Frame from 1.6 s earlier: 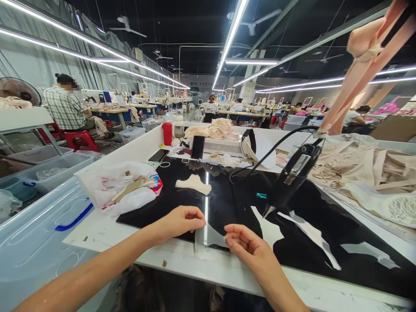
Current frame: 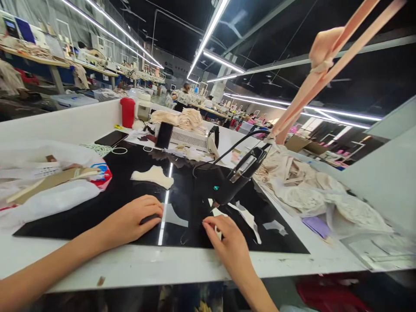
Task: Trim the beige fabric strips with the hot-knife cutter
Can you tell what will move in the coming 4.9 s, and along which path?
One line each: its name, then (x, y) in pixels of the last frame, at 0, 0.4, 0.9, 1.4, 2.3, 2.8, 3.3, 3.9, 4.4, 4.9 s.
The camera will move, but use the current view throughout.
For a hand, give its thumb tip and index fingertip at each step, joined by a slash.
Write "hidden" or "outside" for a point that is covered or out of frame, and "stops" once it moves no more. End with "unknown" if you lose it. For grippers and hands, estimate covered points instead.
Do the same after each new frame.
translucent mesh fabric piece: hidden hidden hidden (239, 209) (233, 222) (181, 248) (162, 241) (156, 232) (159, 235) (158, 236)
left hand: (160, 218)/(163, 221) (159, 216)/(163, 218) (158, 216)/(162, 219) (157, 216)/(161, 220) (161, 214)/(168, 211) (181, 261)/(174, 254) (154, 247)/(147, 244) (137, 228)/(132, 233) (138, 231)/(128, 242) (134, 231)/(125, 240)
right hand: (206, 223)/(203, 226) (248, 205)/(246, 205) (249, 201)/(249, 206) (235, 201)/(238, 202) (236, 213)/(231, 212) unknown

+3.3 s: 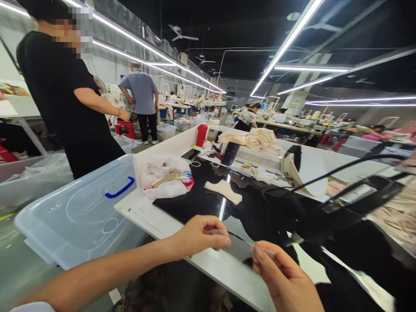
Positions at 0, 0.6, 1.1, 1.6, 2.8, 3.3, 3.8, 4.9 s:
translucent mesh fabric piece: (239, 247) (234, 236) (237, 240) (236, 240) (233, 247) (236, 257) (240, 250) (240, 228)
left hand: (237, 246)/(226, 242) (223, 224)/(214, 228) (223, 226)/(211, 233) (220, 225)/(209, 231) (218, 234)/(212, 231) (229, 261)/(232, 259) (242, 265)/(232, 251) (240, 222)/(237, 230)
right hand: (258, 252)/(255, 251) (256, 250)/(252, 248) (263, 250)/(261, 242) (262, 252)/(260, 244) (257, 263)/(258, 250) (234, 256)/(232, 244) unknown

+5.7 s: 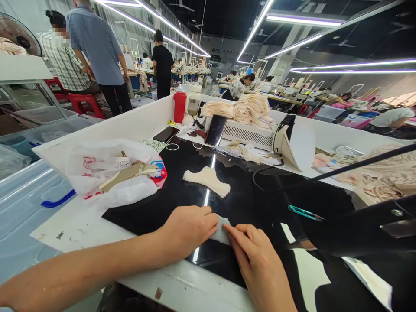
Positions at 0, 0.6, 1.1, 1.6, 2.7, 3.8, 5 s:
black hot-knife cutter: (377, 228) (377, 228) (377, 228) (377, 228) (377, 228) (410, 220) (309, 180)
translucent mesh fabric piece: (221, 231) (221, 231) (222, 233) (223, 234) (225, 233) (231, 239) (231, 240)
translucent mesh fabric piece: (221, 231) (221, 231) (222, 233) (224, 234) (225, 233) (232, 240) (231, 239)
left hand: (214, 225)/(207, 230) (214, 227)/(209, 231) (215, 229)/(215, 228) (219, 229)/(217, 230) (225, 238)/(222, 236) (229, 254)/(218, 237) (230, 255)/(221, 236)
right hand: (235, 238)/(225, 228) (234, 236)/(225, 229) (235, 238)/(226, 232) (234, 239)/(225, 233) (234, 238)/(226, 226) (391, 219)/(401, 188) (270, 179)/(293, 170)

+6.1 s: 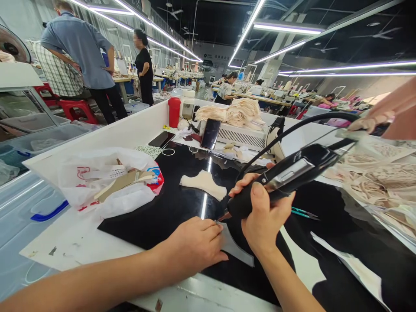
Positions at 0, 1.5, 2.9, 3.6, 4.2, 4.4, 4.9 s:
black hot-knife cutter: (285, 179) (393, 242) (376, 232) (377, 236) (363, 230) (364, 234) (309, 199)
translucent mesh fabric piece: (230, 244) (222, 230) (221, 231) (220, 230) (223, 237) (224, 240) (216, 234)
translucent mesh fabric piece: (230, 244) (222, 230) (221, 231) (220, 230) (223, 237) (224, 240) (216, 234)
left hand: (230, 260)/(219, 241) (245, 274)/(244, 262) (243, 273)/(240, 260) (242, 275)/(239, 261) (206, 257)/(209, 248) (195, 241)/(200, 233) (197, 241)/(195, 237)
right hand: (253, 180)/(272, 169) (335, 240)/(360, 219) (321, 227)/(347, 212) (320, 233)/(346, 216) (316, 228)/(347, 210) (320, 225)/(353, 209) (268, 201)/(289, 186)

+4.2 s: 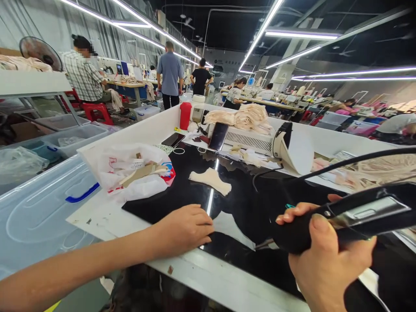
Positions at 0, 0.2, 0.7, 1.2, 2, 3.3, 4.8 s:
black hot-knife cutter: (351, 219) (348, 221) (297, 189) (269, 179) (260, 177) (278, 182) (275, 183)
translucent mesh fabric piece: (227, 225) (228, 227) (221, 224) (218, 227) (214, 225) (219, 227) (216, 231)
translucent mesh fabric piece: (227, 225) (228, 227) (221, 224) (218, 227) (214, 225) (219, 227) (216, 231)
left hand: (212, 240)/(215, 234) (202, 226)/(206, 221) (203, 228)/(202, 225) (201, 226)/(202, 221) (196, 229)/(199, 227) (196, 231)/(202, 224) (198, 248)/(218, 221)
right hand: (306, 213)/(335, 201) (308, 209)/(339, 199) (264, 187)/(283, 178) (238, 180)/(256, 172) (231, 181)/(249, 173) (244, 182)/(262, 173) (244, 183)/(260, 176)

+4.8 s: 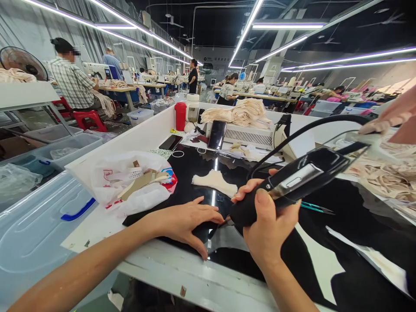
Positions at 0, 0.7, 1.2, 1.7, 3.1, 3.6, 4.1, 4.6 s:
black hot-knife cutter: (291, 184) (289, 185) (293, 189) (290, 196) (296, 203) (320, 193) (305, 194) (301, 191)
translucent mesh fabric piece: (227, 237) (225, 237) (226, 239) (221, 241) (217, 232) stops
translucent mesh fabric piece: (227, 237) (225, 237) (226, 239) (221, 241) (217, 232) stops
left hand: (210, 259)/(227, 227) (209, 262)/(224, 227) (209, 264)/(227, 227) (208, 261)/(230, 224) (202, 210)/(208, 214) (202, 211)/(213, 217) (216, 258)/(228, 233) (215, 258)/(230, 232)
right hand: (255, 187)/(271, 176) (252, 189)/(270, 178) (252, 194)/(268, 179) (248, 202)/(263, 185) (265, 199)/(284, 183) (278, 190)/(298, 182) (263, 194)/(282, 184) (263, 192)/(281, 185)

